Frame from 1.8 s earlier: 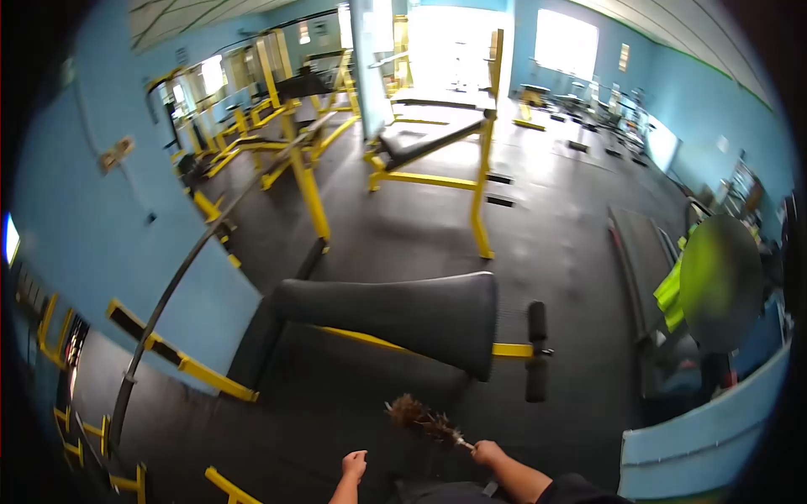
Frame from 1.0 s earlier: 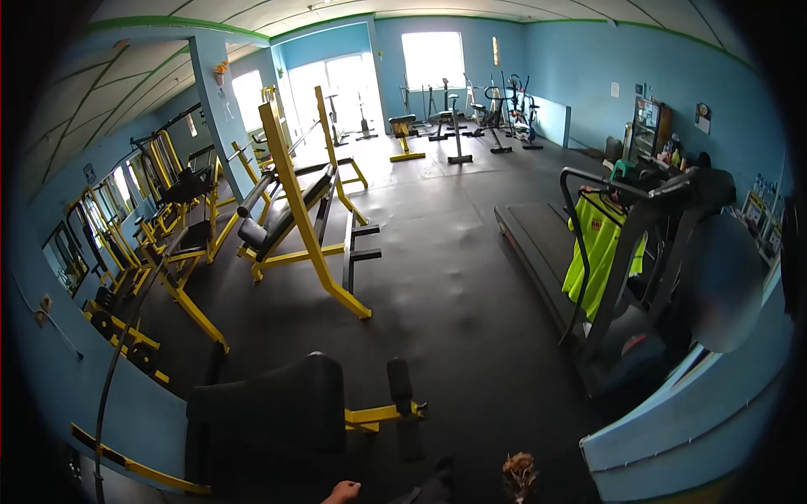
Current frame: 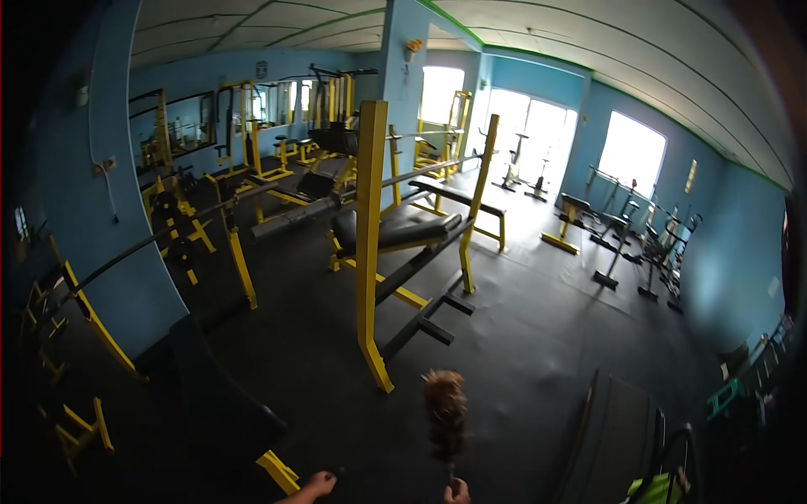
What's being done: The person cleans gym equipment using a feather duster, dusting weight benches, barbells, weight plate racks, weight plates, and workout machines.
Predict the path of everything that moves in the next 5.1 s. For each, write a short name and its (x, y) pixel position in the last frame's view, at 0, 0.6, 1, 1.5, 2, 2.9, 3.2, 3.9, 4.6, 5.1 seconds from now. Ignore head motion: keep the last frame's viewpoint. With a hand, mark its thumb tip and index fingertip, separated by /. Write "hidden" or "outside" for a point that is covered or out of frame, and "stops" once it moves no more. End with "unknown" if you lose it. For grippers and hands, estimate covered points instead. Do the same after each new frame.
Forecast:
brown feather duster: (446, 426) (337, 229) (328, 296) (312, 296) (367, 251) (431, 239) (415, 201) (398, 193) (464, 177) (481, 192)
left hand: (337, 478)/(334, 477) (297, 348)/(290, 341) (257, 219)/(239, 210) (262, 222)/(257, 225) (303, 221)/(292, 207) (398, 204)/(391, 183) (397, 189)/(388, 172) (422, 173)/(419, 170) (446, 170)/(439, 163) (470, 161)/(463, 158)
right hand: (447, 486)/(454, 477) (386, 299)/(380, 285) (388, 347)/(383, 340) (380, 329)/(374, 322) (416, 299)/(414, 292) (470, 259)/(470, 262) (453, 234)/(449, 233) (450, 222)/(447, 214) (487, 207)/(486, 205) (504, 216)/(502, 216)

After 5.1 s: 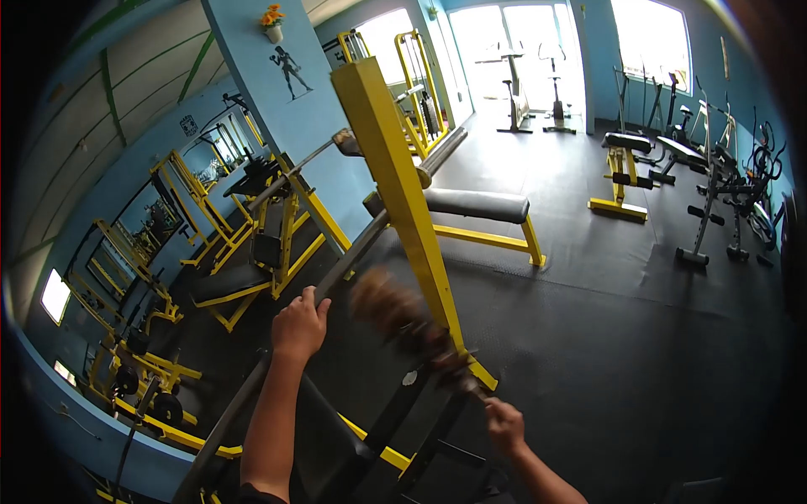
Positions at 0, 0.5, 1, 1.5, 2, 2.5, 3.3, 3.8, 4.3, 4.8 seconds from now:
brown feather duster: (420, 335) (495, 255) (480, 167) (475, 309) (426, 158) (465, 360) (463, 345) (491, 385) (474, 403) (444, 403)
left hand: (326, 302)/(310, 293) (328, 300)/(308, 291) (328, 299)/(308, 290) (328, 301)/(308, 291) (327, 302)/(308, 291) (325, 312)/(313, 286) (417, 400)/(401, 380) (422, 389)/(406, 375) (421, 389)/(404, 376) (411, 395)/(402, 384)
right hand: (490, 408)/(489, 403) (569, 301)/(568, 312) (519, 229)/(516, 237) (512, 365)/(509, 376) (494, 283)/(487, 291) (508, 415)/(508, 423) (458, 393)/(451, 403) (487, 418)/(482, 427) (502, 427)/(507, 434) (499, 421)/(508, 423)

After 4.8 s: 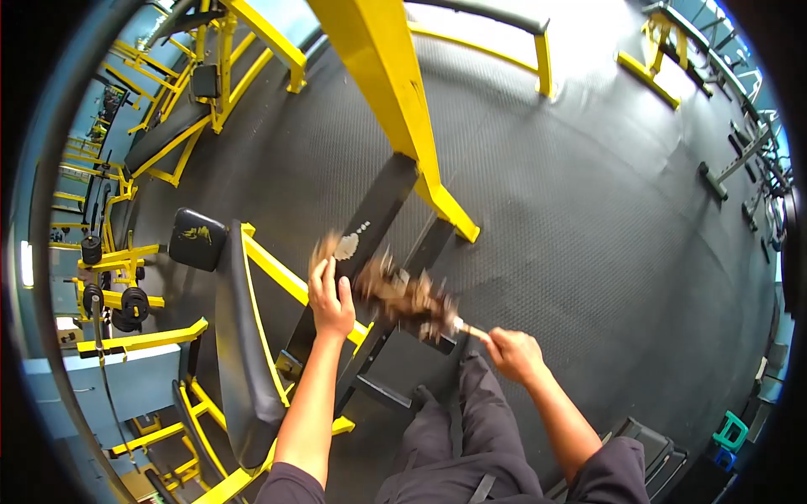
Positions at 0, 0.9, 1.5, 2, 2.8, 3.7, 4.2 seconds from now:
brown feather duster: (401, 295) (366, 348) (336, 455) (270, 495) (292, 466) (361, 391) (414, 326)
left hand: (346, 281)/(331, 260) (278, 451)/(273, 443) (298, 467)/(279, 456) outside outside (278, 463)/(259, 455) (295, 397)/(275, 387)
right hand: (485, 342)/(498, 345) (454, 417)/(462, 421) (420, 468)/(432, 466) outside (328, 487)/(340, 485) (394, 433)/(403, 436) (447, 369)/(454, 372)

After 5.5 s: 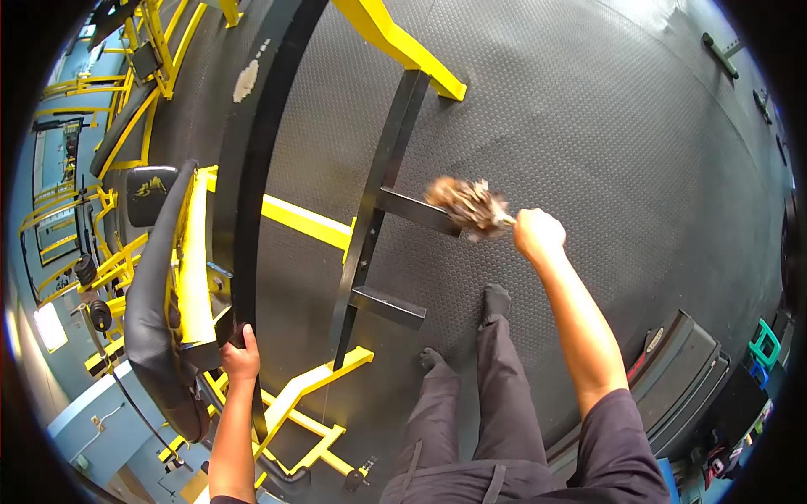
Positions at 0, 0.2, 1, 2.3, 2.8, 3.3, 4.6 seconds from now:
brown feather duster: (473, 208) (474, 229) (408, 333) (492, 393) (462, 408) (380, 468) (265, 407)
left hand: (247, 326)/(234, 325) (248, 327)/(237, 332) (246, 328)/(219, 320) (358, 473)/(355, 468) outside/(376, 500) (404, 500)/(401, 496) (265, 462)/(266, 459)
right hand: (513, 224)/(523, 230) (524, 277)/(533, 287) (442, 376)/(450, 383) (516, 435)/(523, 428) (479, 426)/(480, 413) (397, 476)/(398, 470) (292, 427)/(296, 421)

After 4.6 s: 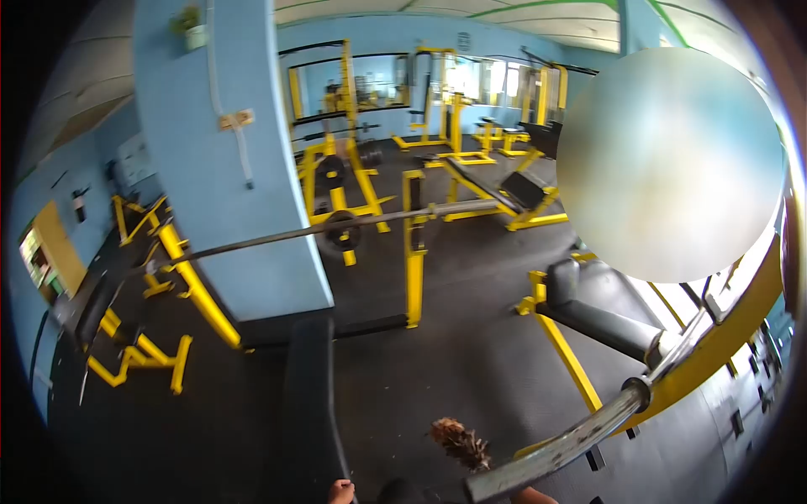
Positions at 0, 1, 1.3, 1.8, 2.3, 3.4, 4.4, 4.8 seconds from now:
brown feather duster: (465, 447) (514, 407) (602, 335) (643, 330) (631, 329) (594, 279) (569, 241) (552, 259)
left hand: (355, 482)/(351, 479) (426, 353)/(427, 351) (454, 325)/(453, 323) (489, 306)/(488, 304) (560, 279)/(559, 275) (557, 267)/(550, 269) (543, 266)/(540, 267) (524, 246)/(520, 245)
right hand: (487, 479)/(494, 478) (478, 435)/(476, 440) (571, 370)/(578, 370) (623, 367)/(630, 364) (597, 345)/(603, 346) (612, 298)/(610, 295) (581, 264)/(578, 260) (556, 264)/(555, 268)

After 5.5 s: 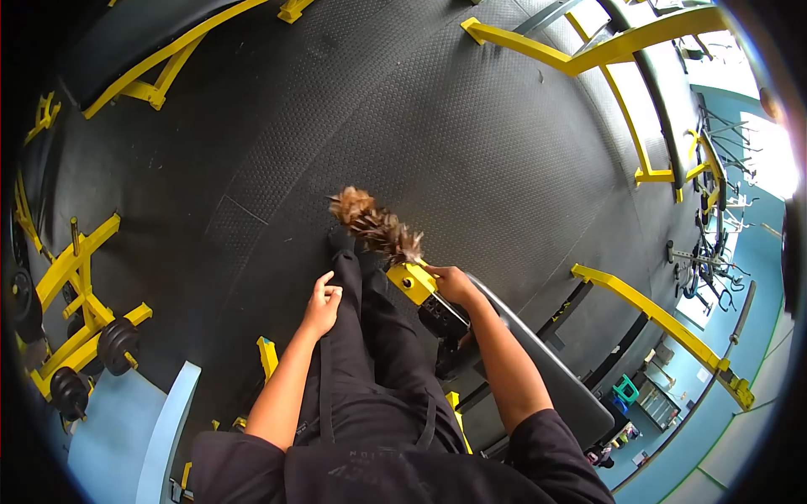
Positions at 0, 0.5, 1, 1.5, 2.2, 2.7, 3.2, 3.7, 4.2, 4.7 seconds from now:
brown feather duster: (382, 229) (370, 245) (384, 177) (561, 160) (744, 94) (697, 106) (743, 80) (724, 57) hidden hidden
left hand: (339, 292)/(332, 274) (310, 298)/(301, 281) (244, 227)/(239, 213) (274, 153)/(275, 139) unknown
right hand: (437, 281)/(426, 269) (378, 298)/(380, 296) (391, 231)/(397, 221) (521, 234)/(507, 239) (741, 200)/(738, 194) (709, 199)/(708, 198) (745, 153)/(744, 152) (725, 121)/(723, 121) (730, 100)/(728, 100) (729, 64)/(727, 63)

